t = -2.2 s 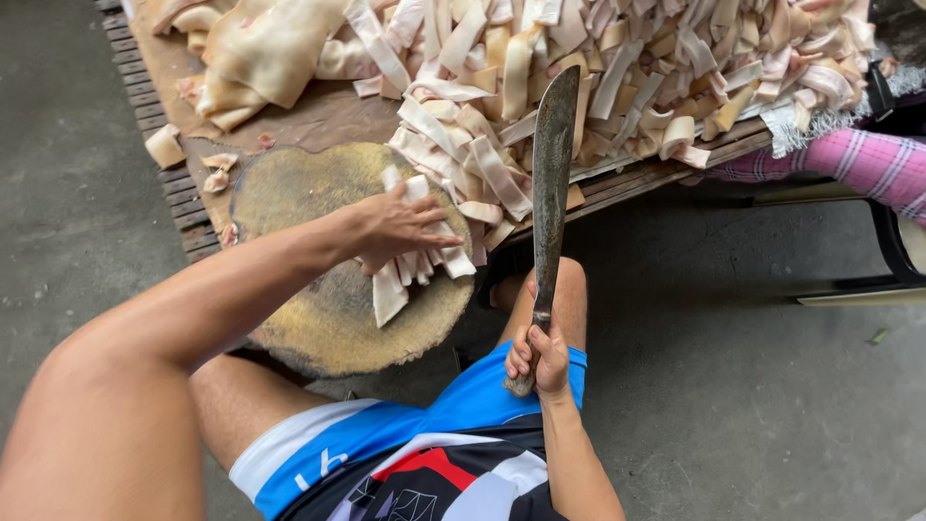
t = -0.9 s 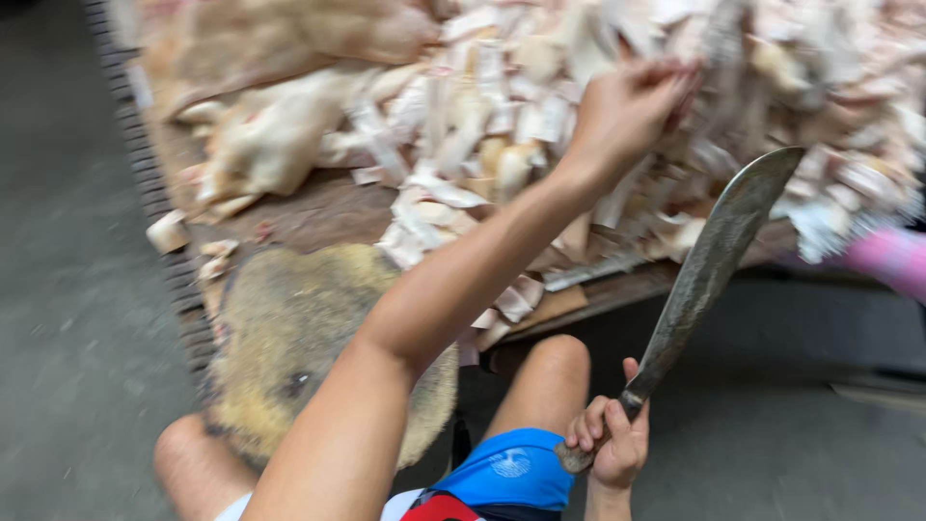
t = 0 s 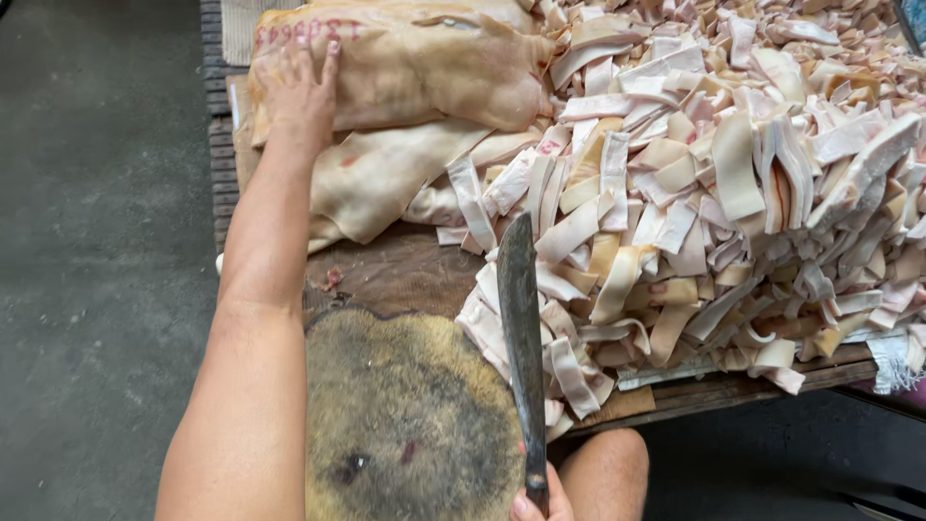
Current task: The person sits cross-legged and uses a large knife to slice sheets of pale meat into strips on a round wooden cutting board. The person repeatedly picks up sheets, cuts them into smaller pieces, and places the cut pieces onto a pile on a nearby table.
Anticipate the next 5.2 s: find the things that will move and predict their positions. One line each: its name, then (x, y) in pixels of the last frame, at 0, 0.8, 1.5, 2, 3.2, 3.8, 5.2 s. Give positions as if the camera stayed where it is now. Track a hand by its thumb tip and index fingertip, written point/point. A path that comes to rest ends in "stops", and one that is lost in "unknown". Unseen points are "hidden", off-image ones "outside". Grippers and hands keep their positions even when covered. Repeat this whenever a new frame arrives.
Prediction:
large knife: (525, 355) (583, 381) (706, 462) (553, 396) (474, 416) (468, 435) (434, 417)
long sheet of pale meat: (398, 65) (444, 134) outside (420, 514) (384, 518) (390, 502) outside
left hand: (317, 130)/(329, 45) outside outside (227, 436)/(262, 419) (250, 465)/(254, 438) (253, 469)/(256, 440) (269, 468)/(273, 441)
right hand: (515, 495)/(526, 446) outside/(578, 473) outside (537, 511)/(554, 463) outside/(515, 491) outside/(512, 513) (488, 518)/(486, 478)

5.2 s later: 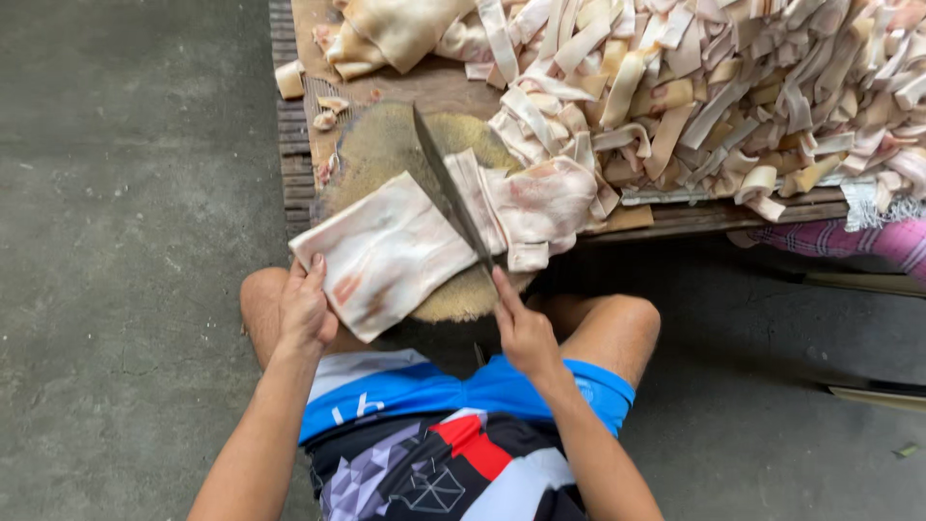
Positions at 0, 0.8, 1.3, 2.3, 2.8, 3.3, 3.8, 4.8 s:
large knife: (460, 210) (495, 160) (446, 239) (475, 193) (455, 183) (442, 218) (456, 208) (535, 188)
long sheet of pale meat: (388, 253) (395, 246) (383, 251) (380, 252) (394, 255) (359, 235) (413, 257) (409, 253)
left hand: (317, 256)/(321, 239) (336, 241)/(343, 226) (328, 234)/(331, 220) (329, 236)/(339, 225) (347, 241)/(351, 225) (322, 243)/(322, 229) (374, 268)/(373, 264) (371, 271)/(375, 268)
right hand: (498, 304)/(499, 266) (548, 353)/(557, 301) (502, 347)/(499, 306) (528, 364)/(533, 320) (520, 361)/(522, 306) (499, 332)/(495, 298) (497, 341)/(499, 300) (534, 370)/(551, 334)

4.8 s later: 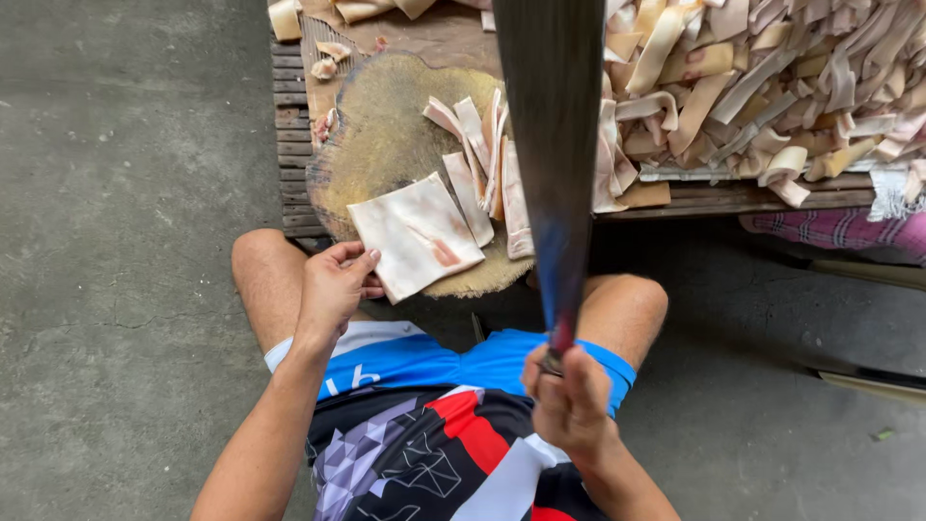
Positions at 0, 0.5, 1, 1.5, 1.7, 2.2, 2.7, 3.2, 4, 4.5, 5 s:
large knife: (557, 174) (481, 197) (478, 158) (459, 169) (502, 174) (511, 172) (439, 171) (441, 223) (678, 235) (642, 220) (610, 203)
long sheet of pale meat: (415, 236) (395, 234) (418, 240) (404, 236) (404, 233) (395, 231) (392, 224) (392, 224) hidden hidden hidden
bunch of pale meat strips: hidden hidden hidden hidden hidden hidden (454, 195) (454, 195) (470, 213) (466, 222) (429, 231)
left hand: (376, 252)/(379, 249) (388, 258)/(387, 255) (390, 255)/(393, 263) (389, 252)/(396, 260) (385, 249)/(388, 254) (382, 245)/(380, 259) (379, 248)/(380, 259) (365, 246)/(365, 241) (510, 227)/(528, 165) (417, 252)/(537, 239) (370, 263)/(482, 235)
right hand: (544, 363)/(566, 327) (516, 303)/(523, 264) (535, 361)/(542, 316) (503, 297)/(505, 254) (527, 363)/(542, 326) (533, 351)/(547, 304) (504, 343)/(507, 291) (486, 332)/(493, 286) (655, 327)/(635, 287) (631, 316)/(608, 276) (600, 306)/(580, 269)

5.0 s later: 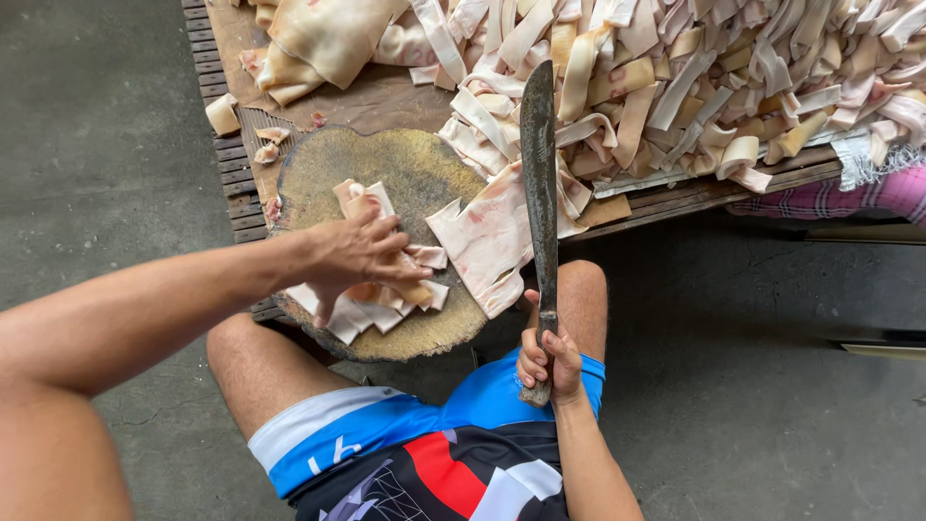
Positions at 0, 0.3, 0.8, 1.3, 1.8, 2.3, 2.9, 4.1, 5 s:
large knife: (544, 224) (538, 228) (645, 206) (653, 213) (661, 250) (597, 230) (416, 220) (450, 227) (543, 212)
ragged pinkish piece of meat: (489, 239) (489, 239) (489, 239) (489, 239) (524, 236) (407, 271) (372, 275) (362, 275) (374, 282)
bunch of pale meat strips: (373, 282) (378, 279) (398, 273) (566, 28) (602, 53) hidden hidden hidden hidden
left hand: (314, 328)/(423, 278) (356, 319)/(430, 258) (366, 286)/(435, 266) (536, 42)/outside (487, 254)/(455, 247) (346, 268)/(339, 248) (303, 262)/(310, 246) (302, 273)/(308, 257) (329, 269)/(333, 253)
right hand: (549, 333)/(529, 294) (546, 332)/(527, 292) (619, 323)/(598, 282) (620, 322)/(605, 286) (636, 334)/(629, 306) (585, 341)/(567, 309) (481, 346)/(480, 298) (491, 345)/(493, 300) (530, 401)/(556, 372)

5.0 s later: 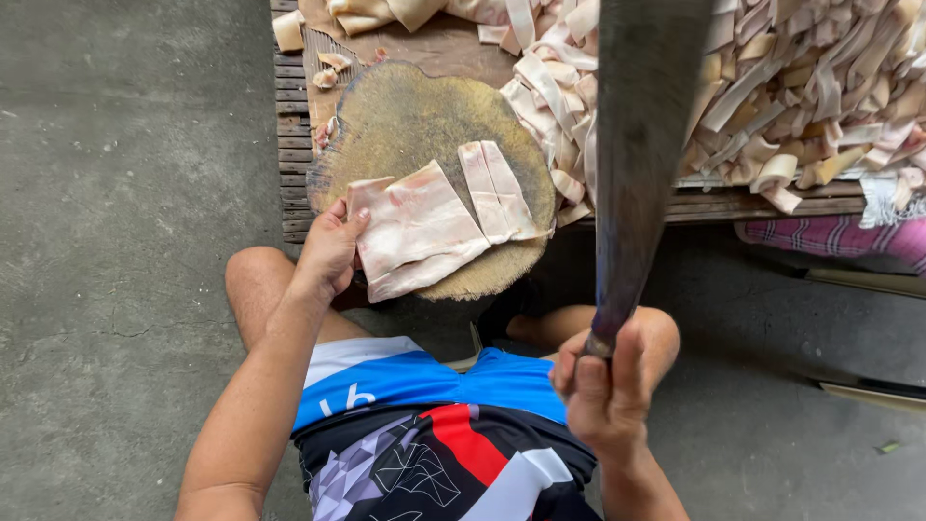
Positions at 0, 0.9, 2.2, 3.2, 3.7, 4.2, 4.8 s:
large knife: (637, 174) (440, 220) (490, 199) (508, 193) (465, 199) (423, 203) (402, 207)
ragged pinkish piece of meat: (415, 232) (409, 231) (428, 220) (426, 222) (410, 212) (404, 216) (403, 222)
left hand: (370, 212)/(375, 196) (377, 202)/(375, 193) (417, 243)/(408, 230) (392, 238)/(397, 242) (388, 236)/(392, 238) (385, 222)/(387, 226) (361, 228)/(358, 219)
right hand: (580, 362)/(624, 331) (470, 338)/(472, 297) (518, 329)/(527, 285) (567, 351)/(570, 301) (512, 302)/(511, 263) (474, 315)/(472, 272) (452, 320)/(450, 281)

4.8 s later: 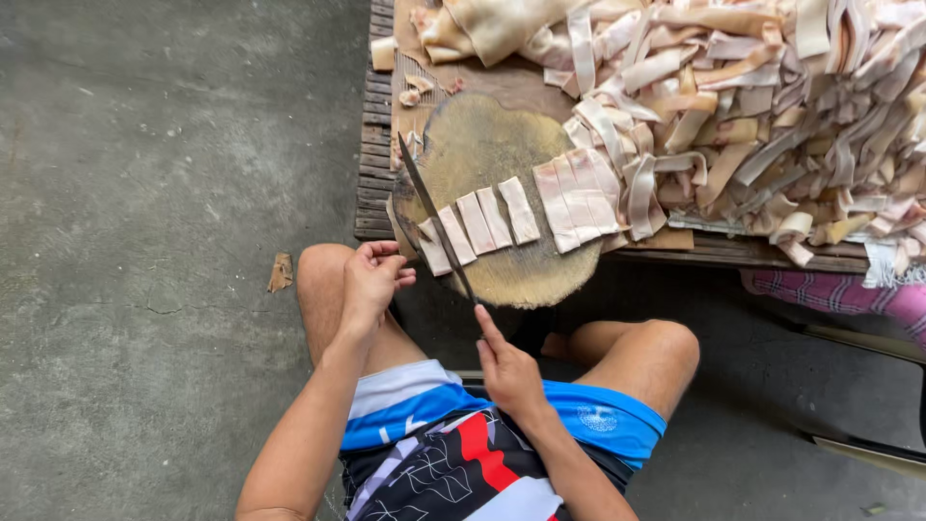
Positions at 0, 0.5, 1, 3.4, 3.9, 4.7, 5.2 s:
large knife: (441, 232) (621, 241) (669, 265) (617, 265) (660, 267) (720, 291) (775, 300)
bunch of short meat strips: (482, 223) (495, 211) (576, 201) hidden hidden hidden hidden
pink and white sheet of meat: hidden outside outside outside (606, 81) (635, 118) outside
left hand: (399, 249)/(396, 239) (501, 223)/(460, 211) (625, 225)/(597, 161) outside (720, 11)/outside (694, 87)/(701, 83) outside
right hand: (479, 343)/(481, 305) (601, 348)/(610, 313) (626, 349)/(636, 316) (617, 328)/(627, 301) (636, 365)/(638, 325) (682, 382)/(684, 340) (710, 387)/(715, 344)

